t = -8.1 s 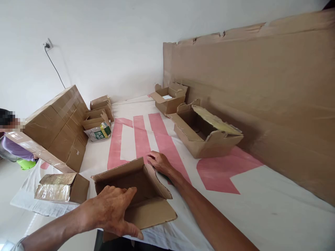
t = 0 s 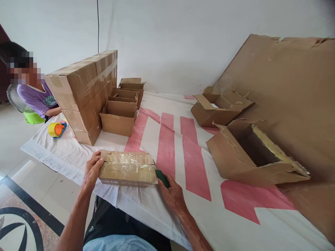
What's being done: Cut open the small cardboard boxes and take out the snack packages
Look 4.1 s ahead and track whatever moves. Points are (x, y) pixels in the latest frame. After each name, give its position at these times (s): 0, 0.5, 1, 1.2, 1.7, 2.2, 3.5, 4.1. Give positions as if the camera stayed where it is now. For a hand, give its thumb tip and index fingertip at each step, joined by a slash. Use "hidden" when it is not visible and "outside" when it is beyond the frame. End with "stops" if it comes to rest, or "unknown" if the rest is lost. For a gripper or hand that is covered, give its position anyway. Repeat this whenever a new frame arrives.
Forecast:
green utility knife: (162, 178) (162, 178) (162, 178) (162, 178) (167, 173) (147, 167) (130, 161) (155, 161)
left hand: (105, 157)/(108, 160) (106, 164)/(105, 153) (107, 163)/(107, 153) (105, 160)/(107, 155) (103, 167)/(107, 161) (107, 177)/(111, 162) stops
right hand: (158, 178)/(157, 174) (158, 178)/(157, 173) (157, 178)/(157, 174) (157, 177)/(157, 174) (163, 174)/(162, 170) (147, 168)/(144, 169) (130, 160)/(130, 164) (156, 159)/(161, 162)

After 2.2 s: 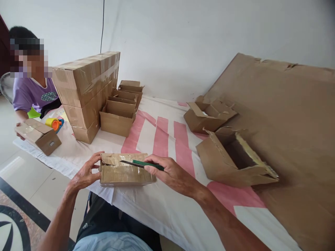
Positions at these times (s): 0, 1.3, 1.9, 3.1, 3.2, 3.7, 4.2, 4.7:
green utility knife: (145, 165) (129, 158) (152, 160) (200, 194) stops
left hand: (105, 173)/(109, 159) (104, 172)/(109, 159) (105, 171)/(111, 160) (111, 171)/(115, 159) (111, 171)/(115, 161) (112, 164)/(110, 163) (117, 154)/(117, 152) (112, 149)/(111, 151)
right hand: (146, 165)/(142, 167) (129, 158)/(128, 161) (153, 158)/(157, 161) (153, 157)/(150, 146) (150, 158)/(146, 151) (150, 155)/(147, 153) (152, 156)/(148, 155) (152, 148)/(154, 156)

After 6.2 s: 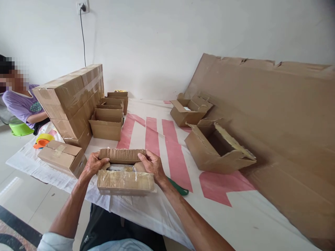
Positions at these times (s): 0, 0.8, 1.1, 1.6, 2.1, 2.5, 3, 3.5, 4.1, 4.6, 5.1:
small cardboard box with yellowish tape: (126, 174) (126, 174) (126, 177) (126, 181) (125, 179) (124, 179) (126, 179) (126, 174) (123, 175) (128, 183) (133, 182)
white Super Meal snack package: (121, 167) (121, 167) (121, 167) (121, 167) (121, 167) (121, 167) (121, 167) (121, 167) (121, 176) (133, 163) (127, 150)
left hand: (112, 160)/(109, 162) (109, 182)/(100, 155) (110, 196)/(114, 172) (115, 190)/(109, 177) (103, 190)/(98, 170) (105, 189)/(101, 167) (108, 188)/(104, 168) (111, 186)/(103, 168) (112, 187)/(105, 165) (110, 186)/(102, 160) (113, 155)/(111, 149)
right hand: (138, 154)/(139, 159) (138, 152)/(145, 159) (135, 153)/(140, 159) (137, 154)/(136, 155) (138, 159)/(137, 157) (140, 179)/(137, 159) (158, 167)/(155, 160) (158, 164)/(150, 154) (131, 172)/(132, 173) (138, 148)/(140, 154) (135, 132)/(132, 128)

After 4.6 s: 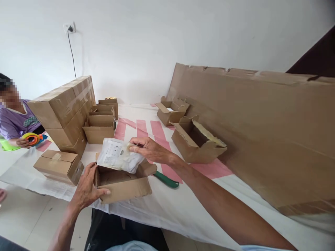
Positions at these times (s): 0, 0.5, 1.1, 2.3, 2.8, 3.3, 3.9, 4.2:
small cardboard box with yellowish tape: (124, 182) (121, 175) stops
white Super Meal snack package: (120, 155) (115, 147) (127, 130) (113, 131) (113, 132) (112, 132) (115, 137) (109, 138)
left hand: (108, 188)/(98, 164) (108, 157)/(106, 152) (121, 156)/(123, 143) (108, 141)/(104, 136) (107, 143)/(105, 138) (108, 141)/(105, 138) (107, 144)/(105, 136) (105, 144)/(102, 138)
right hand: (129, 148)/(132, 153) (125, 134)/(123, 132) (123, 140)/(117, 137) (121, 132)/(122, 133) (119, 134)/(121, 134) (118, 134)/(120, 131) (120, 147)/(118, 143) (116, 146)/(113, 143)

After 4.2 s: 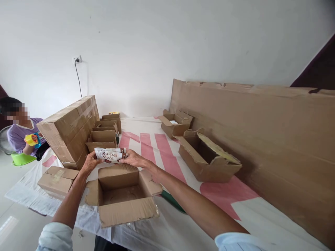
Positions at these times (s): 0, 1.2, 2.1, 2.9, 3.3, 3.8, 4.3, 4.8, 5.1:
small cardboard box with yellowish tape: (124, 195) (124, 195) (124, 195) (124, 195) (124, 195) (124, 195) (127, 194) (131, 196) (158, 204)
green utility knife: (172, 201) (172, 201) (165, 186) (164, 184) (164, 186) (167, 191) (168, 192) (171, 195) (169, 193)
white Super Meal snack package: (110, 155) (102, 154) (104, 150) (106, 146) stops
left hand: (106, 160)/(105, 154) (110, 160)/(100, 152) (108, 156)/(102, 147) (109, 153)/(103, 144) (105, 155)/(103, 149) (103, 156)/(102, 153) (118, 216)/(122, 202) (120, 211)/(125, 218) (132, 207)/(134, 216)

